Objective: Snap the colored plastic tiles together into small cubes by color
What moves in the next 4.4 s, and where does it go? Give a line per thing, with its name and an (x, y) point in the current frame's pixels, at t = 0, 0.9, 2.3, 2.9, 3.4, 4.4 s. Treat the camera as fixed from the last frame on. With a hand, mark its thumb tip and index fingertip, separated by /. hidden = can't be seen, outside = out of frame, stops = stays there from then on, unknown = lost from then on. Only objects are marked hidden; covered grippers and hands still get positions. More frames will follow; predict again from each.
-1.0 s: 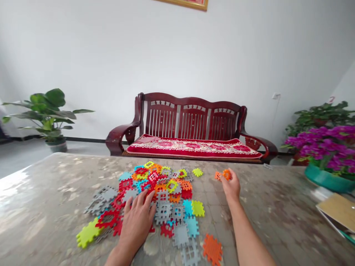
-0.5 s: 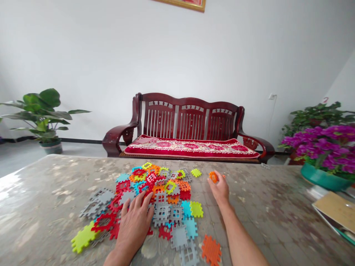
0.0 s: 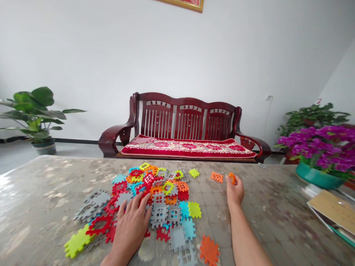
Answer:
orange lattice tile: (232, 178) (220, 176) (217, 195) (212, 197) stops
orange window tile: (217, 177) (214, 176) (210, 201) hidden hidden hidden
right hand: (228, 176)/(234, 176) (216, 173)/(222, 172) (222, 202)/(208, 189) (210, 201)/(215, 186) (212, 199)/(212, 187) (211, 197)/(211, 188)

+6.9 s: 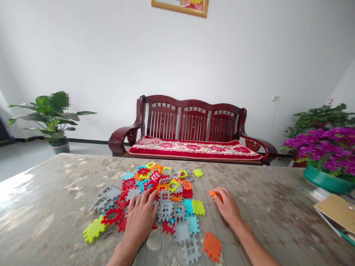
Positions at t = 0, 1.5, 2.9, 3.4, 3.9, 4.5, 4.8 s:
orange lattice tile: (216, 194) (216, 194) (217, 194) (219, 191) (217, 193) (231, 188) (236, 187)
right hand: (216, 195)/(213, 192) (216, 196)/(212, 192) (216, 199)/(217, 187) (216, 194)/(219, 182) (218, 196)/(218, 185) (230, 190)/(233, 183) (234, 188)/(238, 181)

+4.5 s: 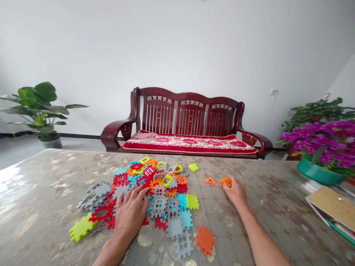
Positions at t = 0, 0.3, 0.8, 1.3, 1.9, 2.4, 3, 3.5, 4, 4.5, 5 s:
orange lattice tile: (226, 182) (231, 181) (226, 187) (215, 198) (211, 189) (209, 181) (219, 172) (219, 176) stops
orange window tile: (211, 182) (211, 182) (211, 182) (211, 182) (211, 182) (214, 179) (217, 177) hidden hidden hidden hidden
solid orange tile: (205, 240) (205, 240) (205, 240) (205, 240) (205, 240) (205, 240) (205, 240) (205, 240) (206, 238) (204, 211) (203, 193)
orange tile with round hole: hidden hidden hidden hidden hidden hidden hidden hidden hidden (183, 179) (191, 175)
left hand: (144, 198)/(149, 189) (145, 198)/(148, 189) (143, 197)/(149, 190) (143, 197)/(150, 190) (143, 198)/(150, 190) (144, 198)/(151, 191) (144, 197)/(150, 191) (133, 192)/(136, 182) (103, 186)/(100, 182) (116, 183)/(115, 177) (115, 183)/(116, 179)
right hand: (225, 183)/(228, 177) (229, 182)/(233, 175) (224, 191)/(227, 182) (216, 201)/(213, 193) (212, 193)/(211, 180) (208, 186)/(208, 177) (217, 172)/(218, 167) (215, 187)/(215, 179) (208, 251)/(201, 216) (197, 188)/(194, 177) (193, 176)/(190, 171)

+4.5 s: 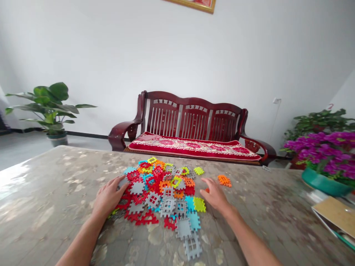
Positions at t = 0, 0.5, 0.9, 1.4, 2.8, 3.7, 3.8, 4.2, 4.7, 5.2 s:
solid orange tile: (211, 215) (209, 194) stops
orange tile with round hole: (189, 182) (197, 177) (213, 184) (220, 177) (223, 179) (223, 179) (223, 179) (223, 179) (223, 179) (209, 181)
right hand: (203, 191)/(200, 180) (199, 179)/(196, 174) (214, 185)/(214, 178) (219, 178)/(223, 169) (220, 178)/(230, 175) (210, 181)/(208, 177) (208, 182)/(206, 177) (223, 180)/(230, 174) (225, 181)/(231, 176) (222, 177)/(228, 172)

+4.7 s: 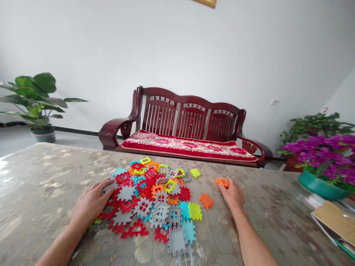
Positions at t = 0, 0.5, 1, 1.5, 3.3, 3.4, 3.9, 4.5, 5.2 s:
orange tile with round hole: (221, 182) (207, 184) stops
orange window tile: hidden hidden hidden hidden hidden (173, 183) (189, 182) (194, 185) (196, 187)
lime tile with round hole: (170, 185) (170, 185) (170, 185) (170, 185) hidden (167, 191) (165, 196) stops

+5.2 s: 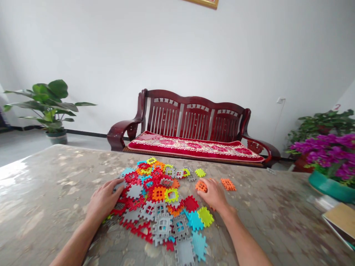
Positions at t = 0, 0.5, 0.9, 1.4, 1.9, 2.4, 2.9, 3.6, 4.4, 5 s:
orange window tile: (201, 186) (206, 187) (204, 189) (204, 188) (220, 177) (222, 182) (226, 178) (229, 184) stops
right hand: (201, 191)/(200, 180) (205, 187)/(205, 180) (203, 191)/(204, 183) (205, 193)/(201, 187) (217, 180)/(219, 174) (221, 184)/(222, 178) (223, 180)/(228, 174) (229, 184)/(233, 181) (224, 180)/(225, 175) (182, 190)/(175, 184)

